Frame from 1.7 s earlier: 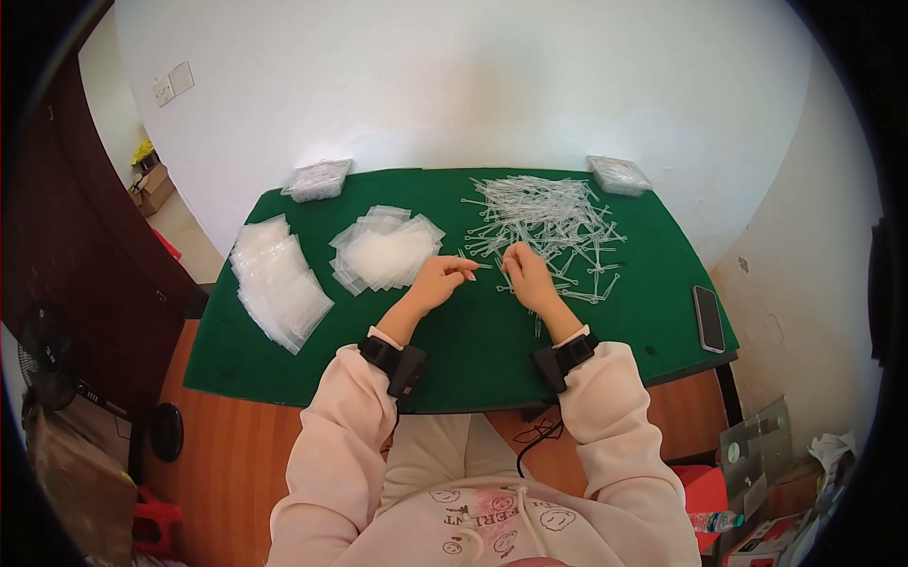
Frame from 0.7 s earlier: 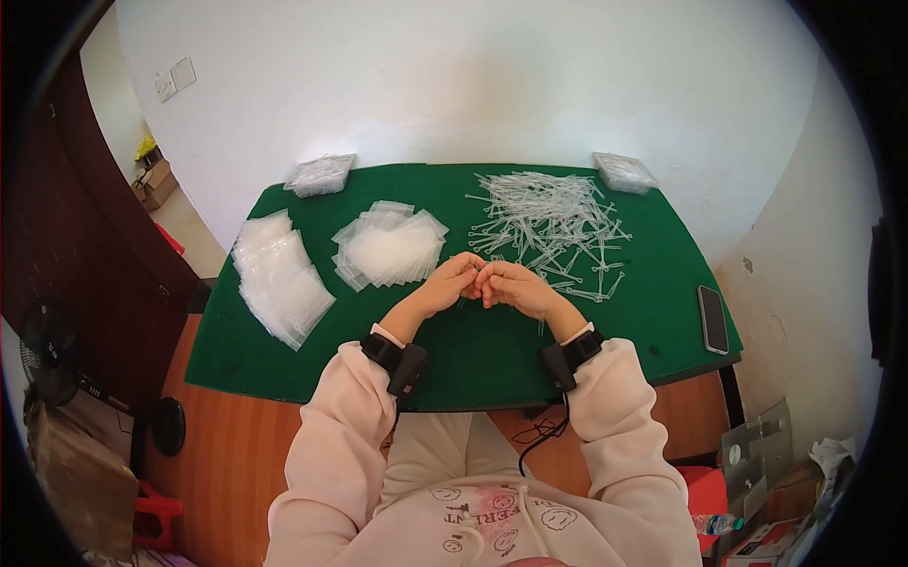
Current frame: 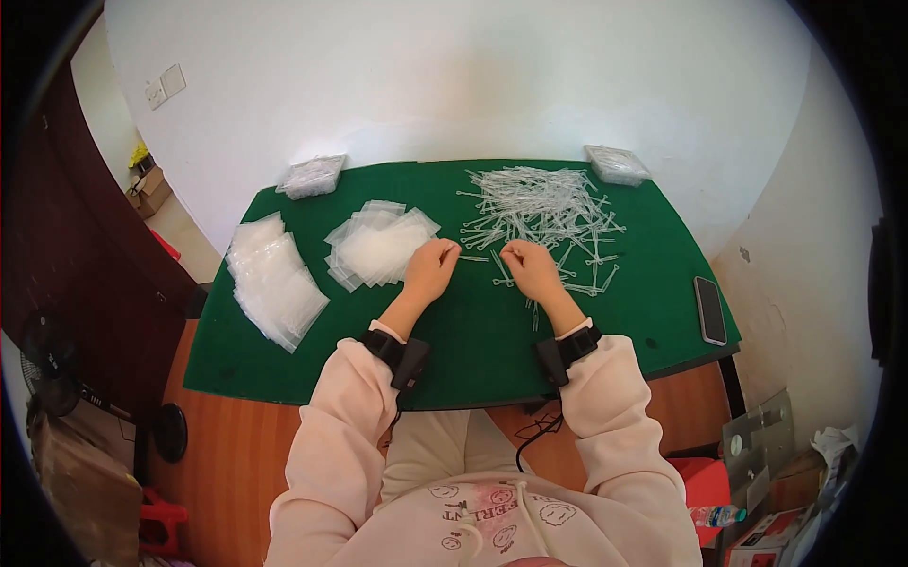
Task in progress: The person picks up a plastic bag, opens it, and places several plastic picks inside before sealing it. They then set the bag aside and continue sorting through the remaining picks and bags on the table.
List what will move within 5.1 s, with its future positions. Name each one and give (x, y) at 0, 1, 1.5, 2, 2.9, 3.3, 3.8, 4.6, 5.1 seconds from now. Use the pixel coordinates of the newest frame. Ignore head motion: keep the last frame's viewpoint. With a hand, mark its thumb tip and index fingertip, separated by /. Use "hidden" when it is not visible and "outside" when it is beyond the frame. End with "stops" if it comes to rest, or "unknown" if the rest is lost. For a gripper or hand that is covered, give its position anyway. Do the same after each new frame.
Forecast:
small bunch of clear plastic picks: (522, 269) (498, 279) (497, 283) (495, 290) (535, 275) (528, 275) (523, 265) (474, 272) (461, 288)
left hand: (460, 255)/(460, 252) (465, 262)/(472, 265) (466, 250)/(471, 262) (476, 261)/(479, 266) (470, 262)/(475, 265) (469, 252)/(463, 249) (469, 253)/(459, 251) (451, 268)/(450, 278) (442, 261)/(448, 258)
right hand: (501, 259)/(497, 260) (493, 274)/(488, 272) (493, 270)/(488, 275) (489, 283)/(478, 278) (526, 267)/(523, 262) (516, 276)/(517, 272) (511, 247)/(509, 246) (472, 244)/(465, 245) (457, 270)/(452, 251)

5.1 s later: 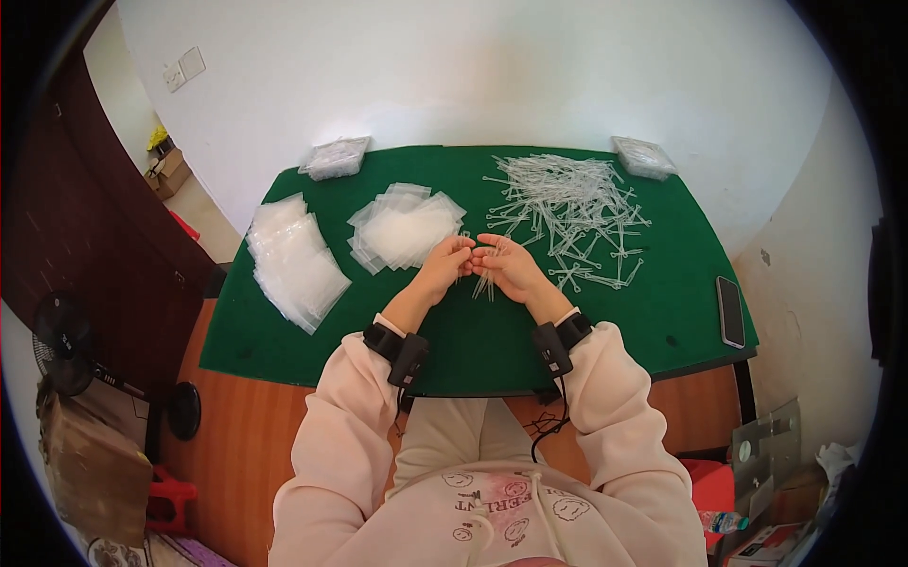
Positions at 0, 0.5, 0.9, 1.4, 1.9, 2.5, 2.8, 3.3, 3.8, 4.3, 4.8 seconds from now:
left hand: (467, 247)/(474, 244) (465, 263)/(473, 250) (472, 270)/(478, 254) (488, 283)/(487, 249) (486, 280)/(468, 238) (434, 257)/(422, 232) (419, 253)/(408, 235) (407, 257)/(401, 246) (405, 257)/(400, 253) (401, 253)/(401, 252) (398, 239)/(400, 232)
right hand: (482, 257)/(478, 237) (478, 262)/(472, 242) (477, 265)/(473, 244) (477, 259)/(474, 242) (472, 255)/(469, 243) (477, 250)/(473, 244) (468, 258)/(469, 259) (464, 266)/(470, 272) (460, 274)/(464, 277) (460, 274)/(465, 276) (463, 263)/(469, 269)

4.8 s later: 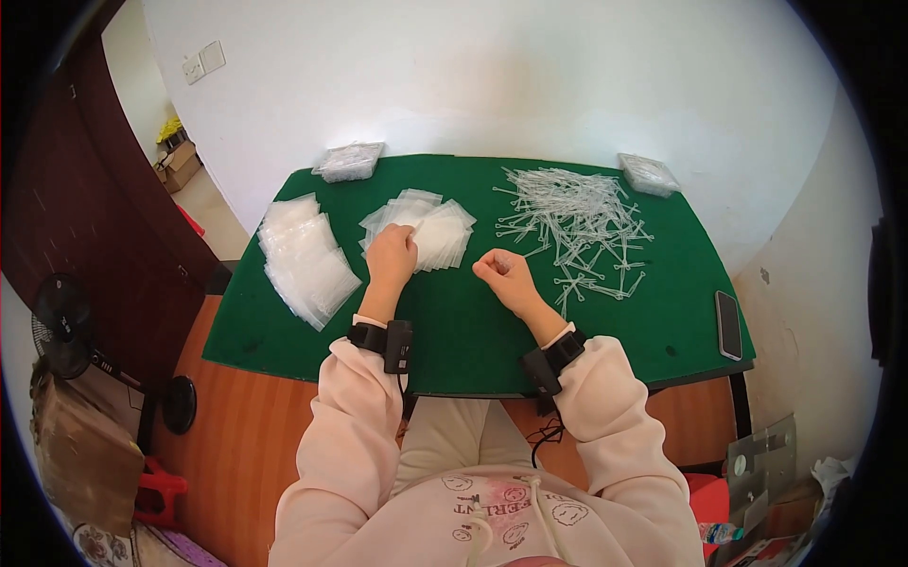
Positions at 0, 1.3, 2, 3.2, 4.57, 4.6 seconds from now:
clear zip plastic bag: (409, 234) (466, 246) (474, 251) (482, 240) (487, 265) (487, 266)
left hand: (408, 243)/(410, 236) (469, 259)/(472, 252) (476, 261)/(474, 255) (471, 257)/(467, 254) (491, 279)/(494, 245) (491, 279)/(494, 245)
right hand: (471, 269)/(477, 275) (480, 254)/(482, 261) (488, 254)/(487, 261) (486, 257)/(491, 264) (496, 262)/(492, 262) (496, 263)/(491, 263)

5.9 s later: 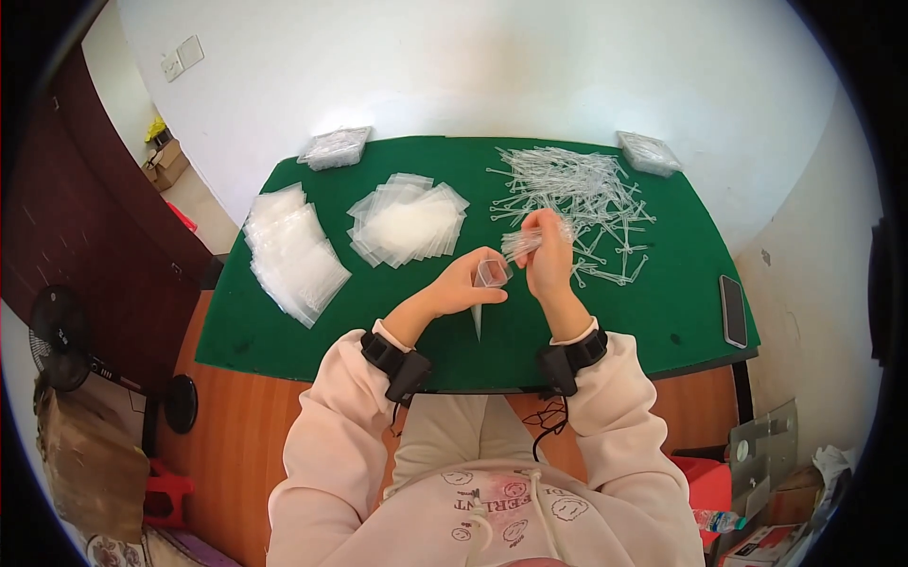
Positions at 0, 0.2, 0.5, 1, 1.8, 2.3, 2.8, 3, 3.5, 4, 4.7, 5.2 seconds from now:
small bunch of clear plastic picks: (529, 241) (507, 257) (490, 267) (490, 272) (460, 284) (482, 275) (453, 279) (448, 291) (450, 300) (457, 286) (489, 302) (492, 284)
clear zip plastic bag: (484, 292) (483, 289) (481, 288) (483, 288) (454, 275) (475, 260) (456, 269) (456, 278) (456, 291) (456, 277) (489, 296) (491, 277)
left hand: (502, 298)/(505, 269) (501, 297)/(506, 261) (500, 298)/(507, 256) (501, 301)/(508, 259) (447, 246)/(473, 224) (470, 243)/(478, 244) (453, 230)/(459, 240) (460, 237)/(460, 247) (471, 247)/(464, 256) (447, 235)/(444, 251) (476, 261)/(473, 270) (466, 252)/(464, 260)
right hand: (548, 211)/(527, 231) (510, 228)/(505, 240) (492, 231)/(494, 241) (503, 232)/(508, 255) (478, 249)/(469, 248) (486, 240)/(487, 242) (481, 246)/(484, 254) (477, 251)/(480, 259) (472, 262)/(477, 269) (482, 247)/(486, 257) (478, 250)/(484, 259) (501, 232)/(504, 245)

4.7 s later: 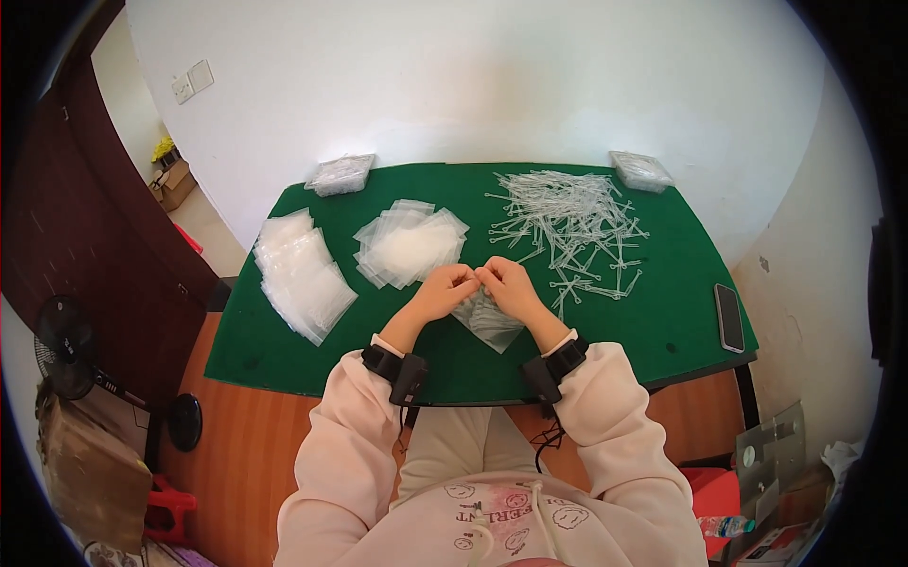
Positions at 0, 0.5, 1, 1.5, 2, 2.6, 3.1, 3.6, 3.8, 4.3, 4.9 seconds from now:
small bunch of clear plastic picks: (490, 320) (493, 304) (492, 322) (488, 308) (492, 308) (468, 330) (471, 323) (471, 311) (464, 320) (477, 322) (495, 320)
clear zip plastic bag: (490, 315) (491, 297) (492, 316) (486, 301) (486, 298) (471, 321) (472, 317) (474, 302) (467, 313) (478, 315) (494, 312)
left hand: (477, 282)/(474, 290) (467, 274)/(466, 282) (470, 284)/(466, 285) (458, 276)/(458, 281) (470, 278)/(474, 275) (466, 290)/(458, 297) (465, 282)/(464, 283) (457, 271)/(457, 270) (466, 279)/(464, 280) (467, 286)/(462, 285) (476, 298)/(469, 299)
right hand: (478, 272)/(485, 280) (500, 254)/(504, 267) (480, 282)/(482, 278) (494, 266)/(498, 271) (482, 265)/(476, 274) (475, 281)/(479, 284) (480, 285)/(485, 286) (494, 275)/(498, 276) (485, 281)/(489, 281) (486, 283)/(490, 282) (483, 272)/(485, 272)

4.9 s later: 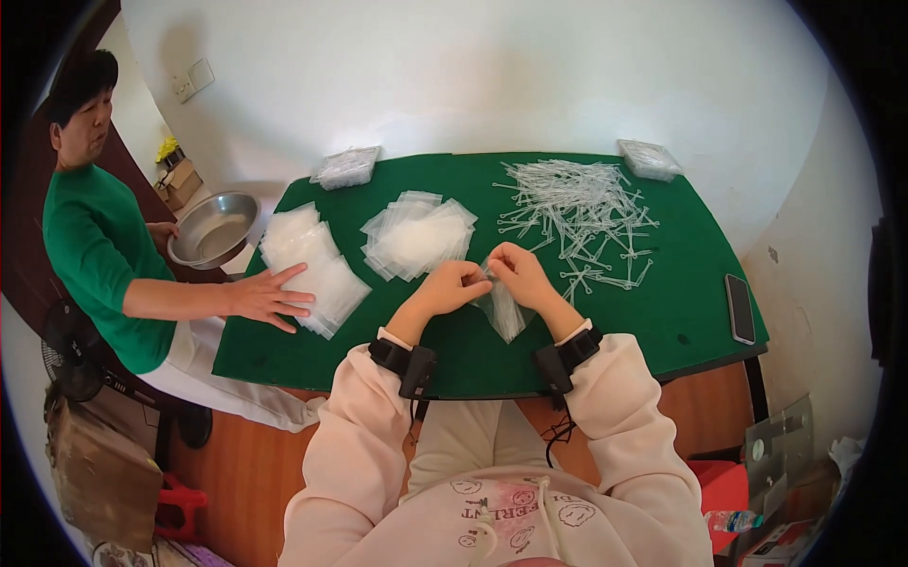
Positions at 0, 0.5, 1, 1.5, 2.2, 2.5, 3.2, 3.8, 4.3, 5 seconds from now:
small bunch of clear plastic picks: (505, 312) (490, 270) (469, 289) hidden hidden hidden hidden hidden hidden hidden
clear zip plastic bag: (504, 303) (484, 268) (461, 288) (298, 266) hidden hidden hidden hidden hidden hidden
left hand: (485, 289)/(478, 290) (464, 260)/(462, 267) (440, 283)/(443, 278) (315, 284)/(302, 274) (428, 239)/(398, 224) (441, 241)/(409, 224) (504, 262)/(482, 236) (508, 257)/(491, 230) (519, 278)/(506, 245) (533, 293)/(528, 259)
right hand: (493, 263)/(494, 263) (504, 257)/(509, 259) (507, 256)/(513, 260) (500, 257)/(506, 259) (499, 262)/(505, 262) (524, 247)/(535, 234) (526, 296)/(543, 259) (508, 240)/(529, 212) (536, 278)/(538, 240) (548, 307)/(547, 274)

